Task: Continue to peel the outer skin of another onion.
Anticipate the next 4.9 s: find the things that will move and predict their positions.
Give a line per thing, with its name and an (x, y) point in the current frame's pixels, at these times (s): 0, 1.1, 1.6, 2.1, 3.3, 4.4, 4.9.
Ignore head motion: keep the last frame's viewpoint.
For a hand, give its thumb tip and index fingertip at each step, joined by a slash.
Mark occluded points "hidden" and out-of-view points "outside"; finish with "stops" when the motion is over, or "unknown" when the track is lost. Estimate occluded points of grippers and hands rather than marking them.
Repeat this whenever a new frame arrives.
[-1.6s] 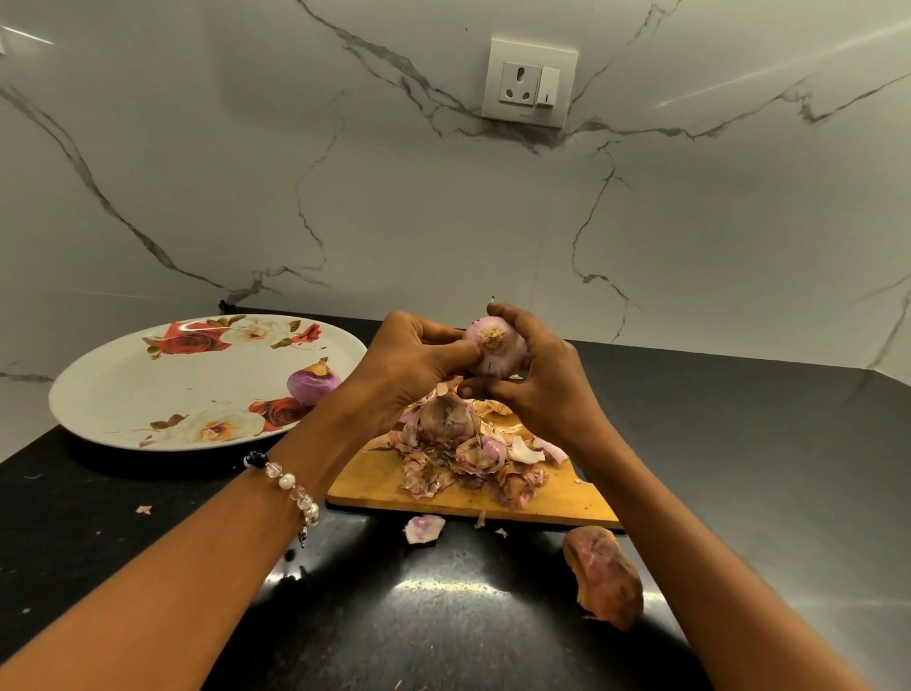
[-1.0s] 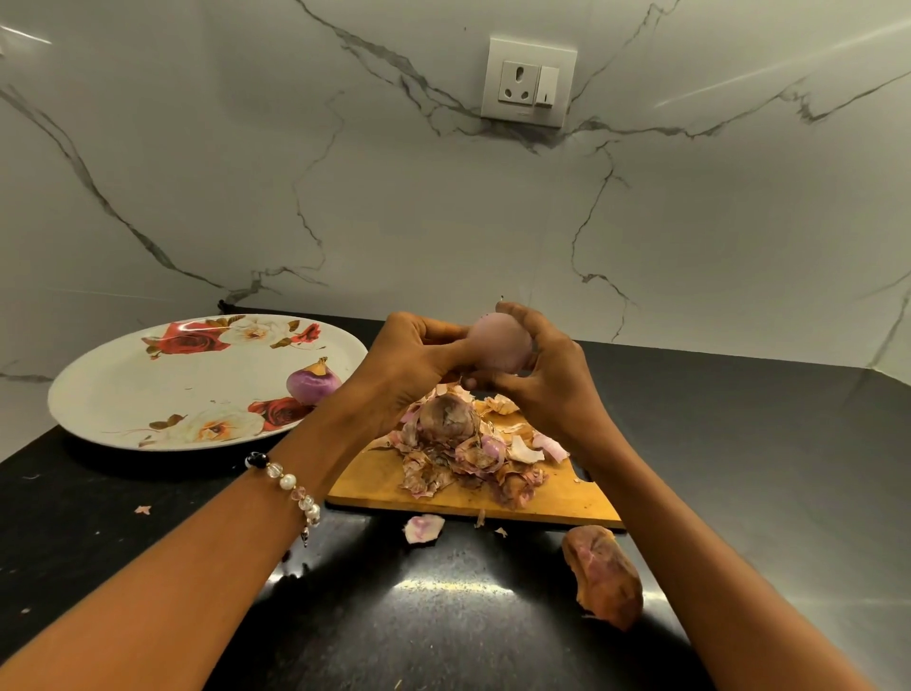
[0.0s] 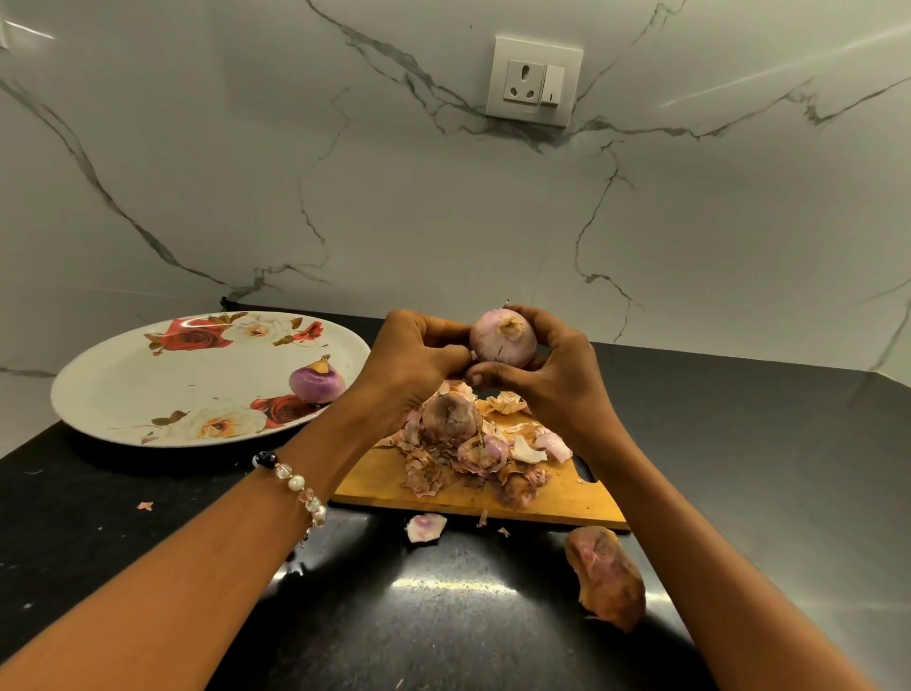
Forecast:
left hand: (473, 352)/(477, 328) (479, 345)/(476, 333) (461, 340)/(467, 318) (473, 344)/(474, 331) (456, 341)/(453, 339) (450, 340)/(466, 319) (471, 360)/(473, 327)
right hand: (471, 370)/(503, 311) (479, 365)/(505, 308) (481, 372)/(503, 308) (469, 385)/(494, 313) (477, 379)/(497, 308) (478, 396)/(485, 323) (474, 399)/(484, 324)

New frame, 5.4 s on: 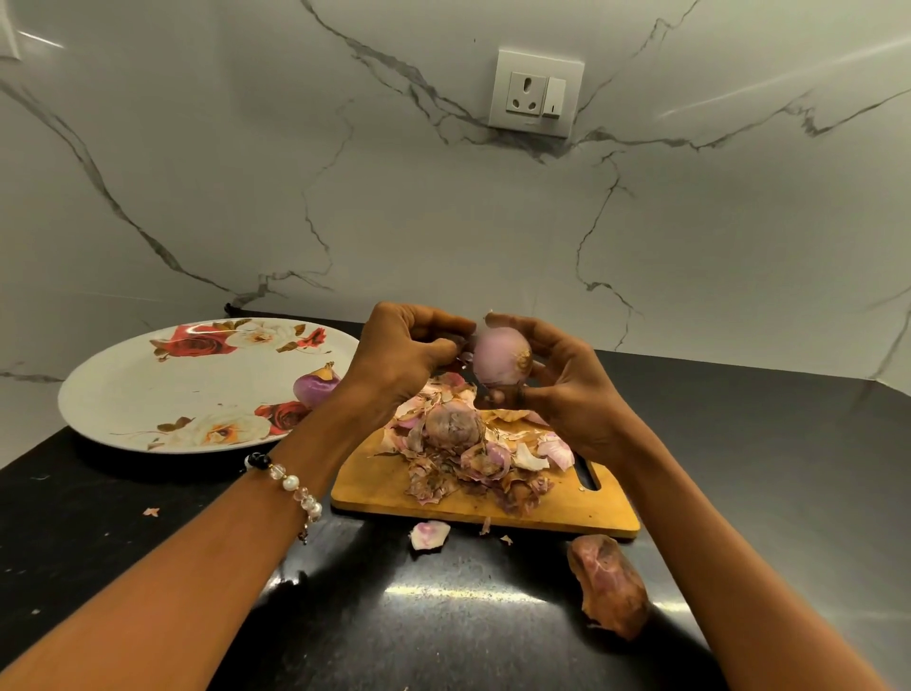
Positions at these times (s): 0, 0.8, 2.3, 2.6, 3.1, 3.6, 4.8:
pale purple onion: (501, 358) (495, 375) (514, 362) (513, 361) (503, 370) (500, 378) (492, 377)
left hand: (453, 345)/(467, 325) (474, 367)/(472, 351) (487, 352)/(482, 341) (479, 329)/(482, 332) (479, 334)/(479, 345) (472, 338)/(480, 345) (486, 368)/(486, 354)
right hand: (490, 403)/(490, 327) (490, 420)/(479, 341) (510, 406)/(490, 331) (506, 400)/(486, 327) (498, 414)/(476, 329) (493, 423)/(502, 308) (470, 409)/(490, 324)

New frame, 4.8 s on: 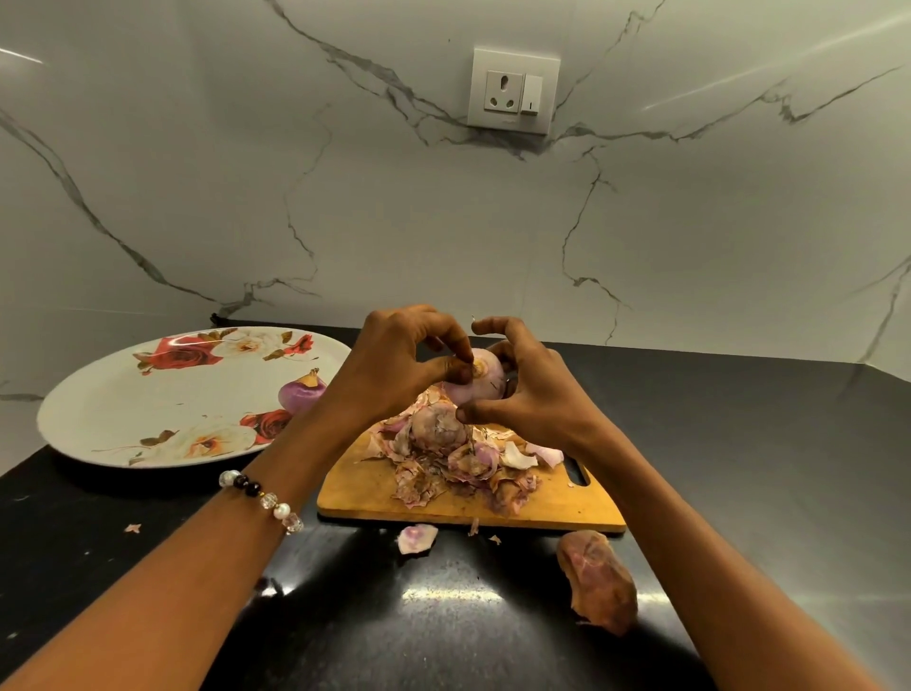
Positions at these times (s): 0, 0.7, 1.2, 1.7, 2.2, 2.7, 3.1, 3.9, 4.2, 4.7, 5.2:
pale purple onion: (477, 378) (479, 375) (494, 357) (495, 351) (506, 345) (492, 351) (490, 355) (522, 326) (504, 341) (490, 354) (495, 345)
left hand: (470, 369)/(469, 354) (448, 363)/(459, 355) (452, 341)/(454, 318) (481, 363)/(472, 340) (486, 364)/(483, 346) (478, 356)/(470, 328) (471, 356)/(470, 341) (461, 346)/(461, 327) (474, 352)/(476, 328) (466, 346)/(460, 316) (475, 343)/(470, 307)
right hand: (456, 411)/(473, 324) (461, 408)/(487, 318) (468, 380)/(496, 321) (467, 374)/(498, 310) (478, 365)/(509, 315) (465, 372)/(496, 316) (461, 381)/(489, 324) (500, 349)/(531, 304) (483, 365)/(510, 311) (469, 386)/(491, 316) (482, 371)/(491, 318)

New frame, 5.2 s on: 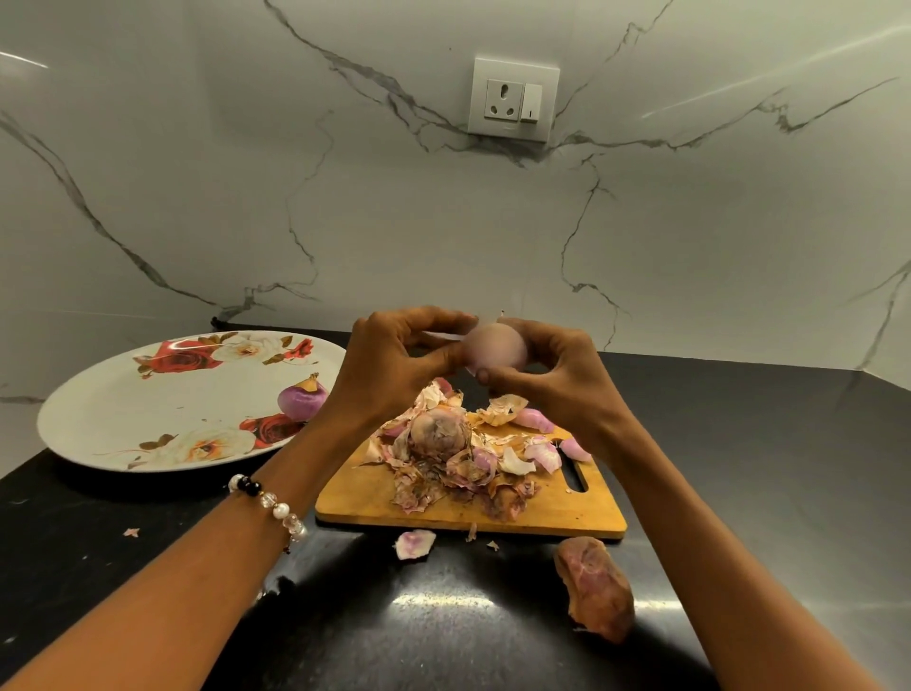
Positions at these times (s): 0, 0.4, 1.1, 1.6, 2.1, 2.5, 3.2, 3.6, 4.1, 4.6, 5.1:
pale purple onion: (494, 350) (496, 366) (499, 366) (501, 363) (502, 356) (508, 347) (495, 358) (498, 340) (478, 365) (480, 384) (476, 377)
left hand: (474, 348)/(470, 313) (479, 379)/(477, 343) (489, 399)/(465, 381) (497, 390)/(494, 335) (491, 385)/(493, 315) (499, 374)/(489, 325) (475, 362)/(468, 323) (481, 355)/(474, 317) (468, 358)/(471, 334) (492, 406)/(487, 337) (484, 399)/(474, 313)
right hand: (482, 377)/(491, 324) (497, 383)/(483, 343) (490, 385)/(477, 352) (498, 375)/(489, 345) (500, 370)/(492, 338) (513, 356)/(501, 326) (485, 391)/(491, 323) (492, 374)/(504, 318) (497, 358)/(492, 315) (493, 384)/(488, 348) (489, 371)/(491, 318)

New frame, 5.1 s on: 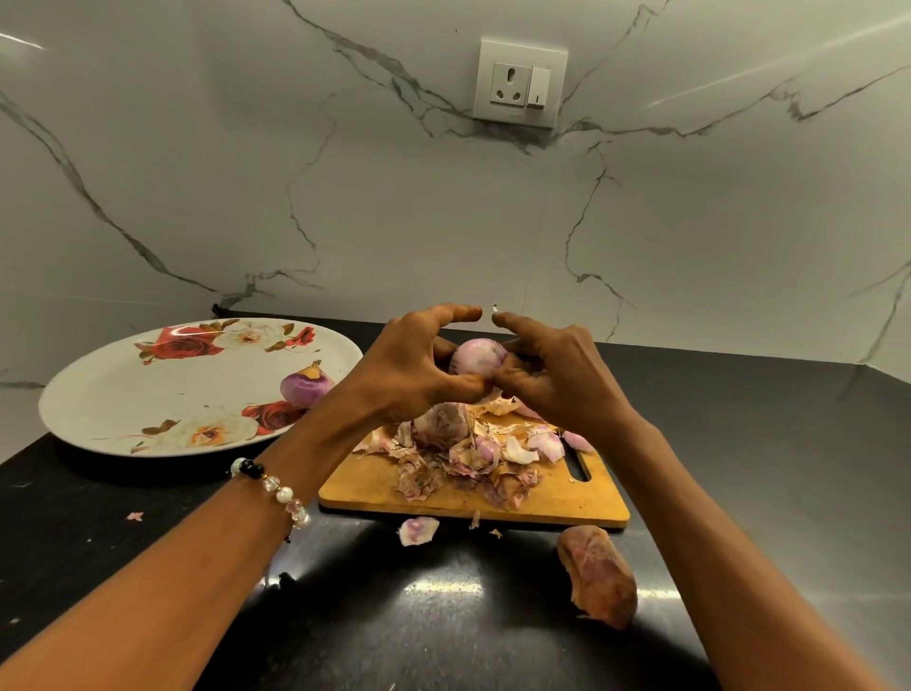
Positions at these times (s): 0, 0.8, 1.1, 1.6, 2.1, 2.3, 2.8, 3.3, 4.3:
pale purple onion: (480, 366) (488, 374) (488, 374) (477, 354) (481, 368) (479, 365) (479, 355) (481, 355) (472, 346)
left hand: (487, 388)/(478, 301) (487, 388)/(476, 298) (484, 383)/(479, 309) (482, 377)/(483, 315) (499, 385)/(496, 338) (495, 379)/(493, 336) (485, 374)/(481, 307) (482, 373)/(475, 306) (466, 339)/(468, 322)
right hand: (493, 360)/(495, 306) (504, 367)/(501, 312) (516, 348)/(512, 299) (509, 354)/(503, 318) (488, 370)/(505, 309) (481, 364)/(501, 304) (533, 344)/(515, 312) (507, 354)/(511, 310) (495, 348)/(509, 300)

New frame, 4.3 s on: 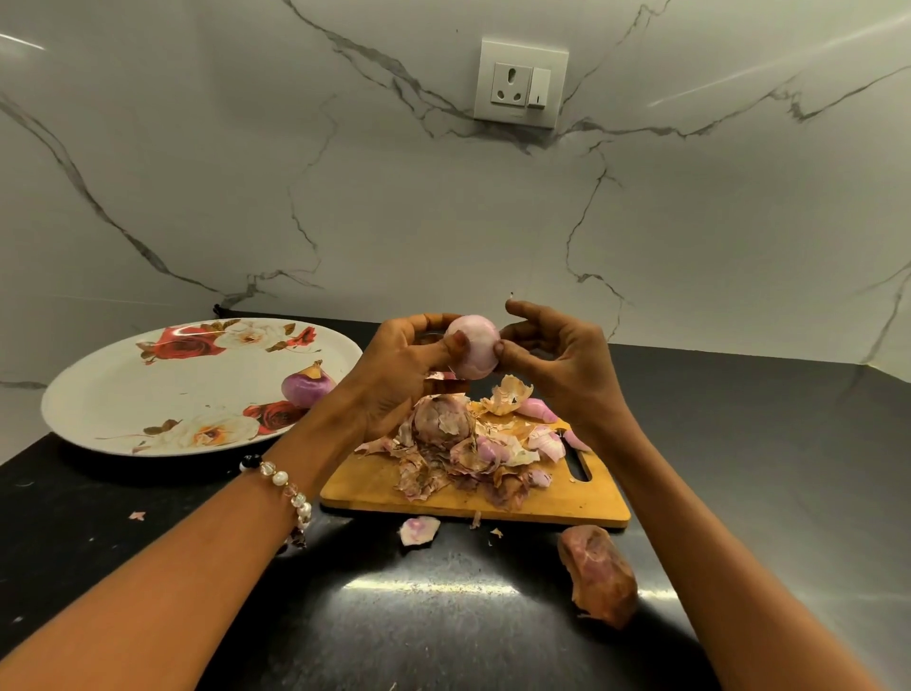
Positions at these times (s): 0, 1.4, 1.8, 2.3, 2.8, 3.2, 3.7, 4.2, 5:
left hand: (466, 339)/(469, 322) (475, 327)/(483, 310) (476, 342)/(474, 309) (484, 342)/(478, 306) (474, 341)/(470, 308) (467, 334)/(469, 325) (480, 348)/(472, 333) (473, 334)/(475, 332) (465, 328)/(469, 327)
right hand: (495, 349)/(510, 301) (533, 326)/(541, 282) (499, 339)/(509, 300) (517, 334)/(528, 288) (511, 338)/(533, 282) (512, 330)/(519, 299) (488, 357)/(503, 286) (496, 335)/(511, 290) (495, 346)/(505, 306)

